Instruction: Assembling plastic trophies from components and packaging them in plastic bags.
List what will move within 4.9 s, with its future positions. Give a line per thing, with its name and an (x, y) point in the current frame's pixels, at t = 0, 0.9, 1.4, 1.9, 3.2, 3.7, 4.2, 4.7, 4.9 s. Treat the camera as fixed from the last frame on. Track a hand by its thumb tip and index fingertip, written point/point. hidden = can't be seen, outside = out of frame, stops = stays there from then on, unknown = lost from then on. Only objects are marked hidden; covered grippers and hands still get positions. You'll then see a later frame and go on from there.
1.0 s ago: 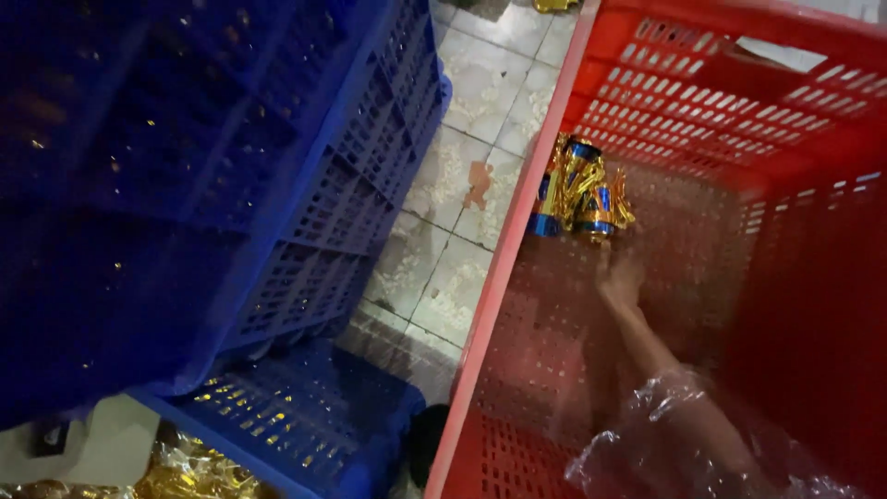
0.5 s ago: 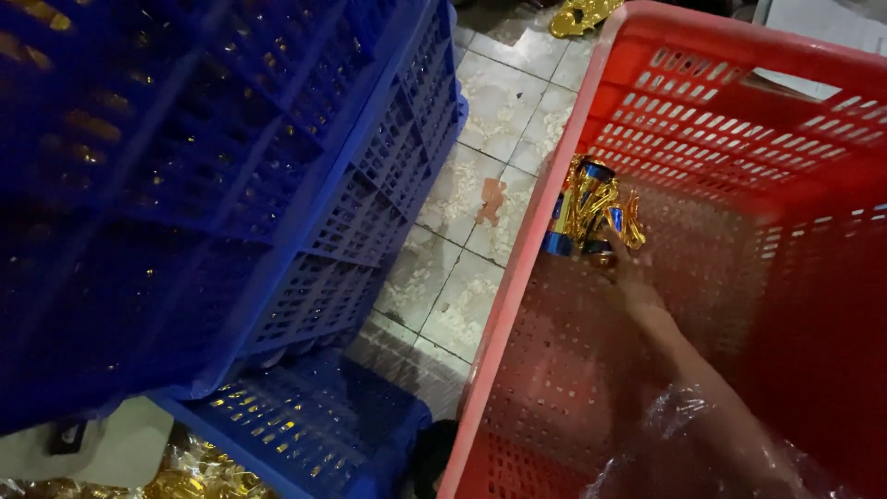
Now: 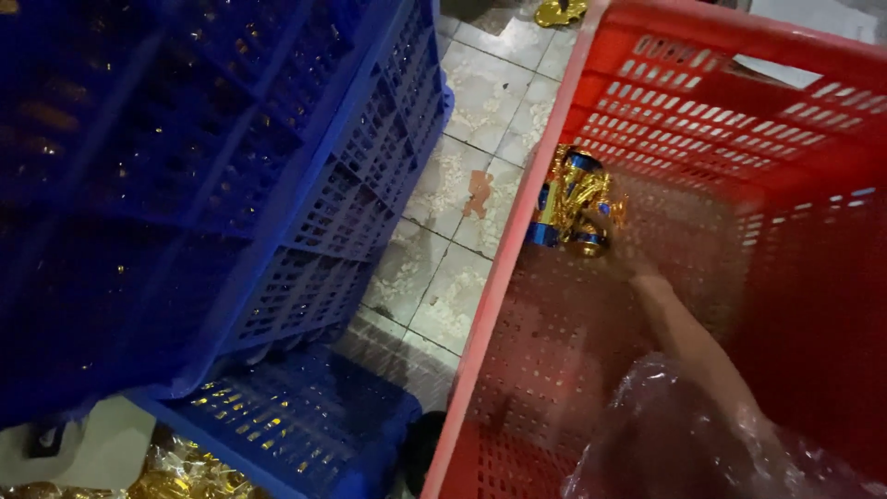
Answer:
gold and blue plastic trophy cup: (593, 222) outside outside outside outside outside outside outside outside
clear plastic bag: (679, 437) outside outside outside outside outside outside outside outside
left hand: (419, 351)/(416, 356) outside outside outside outside outside outside outside outside
right hand: (577, 261)/(583, 209) outside unknown

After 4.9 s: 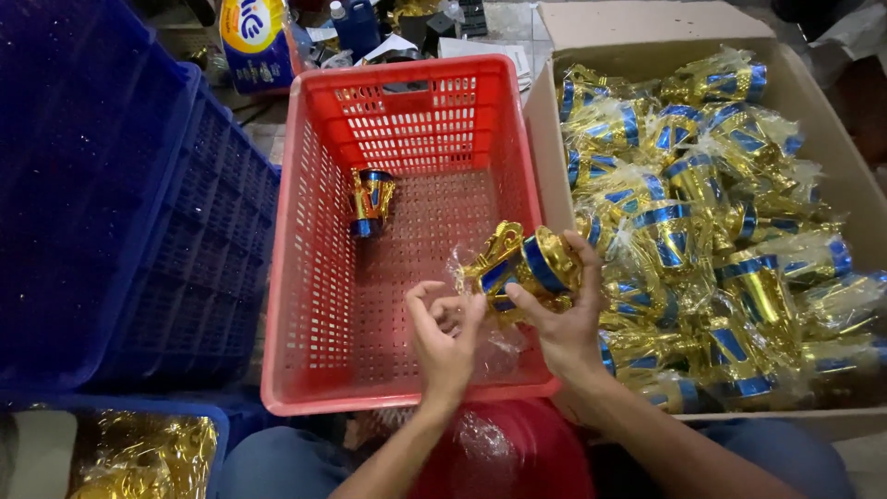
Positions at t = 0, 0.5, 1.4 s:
gold and blue plastic trophy cup: (525, 270) (508, 293) (472, 310)
clear plastic bag: (478, 316) (474, 319) (456, 297)
left hand: (480, 299)/(445, 286) (450, 282)/(441, 282) (442, 264)/(437, 275)
right hand: (511, 290)/(566, 235) (484, 334)/(519, 262) (479, 348)/(478, 300)

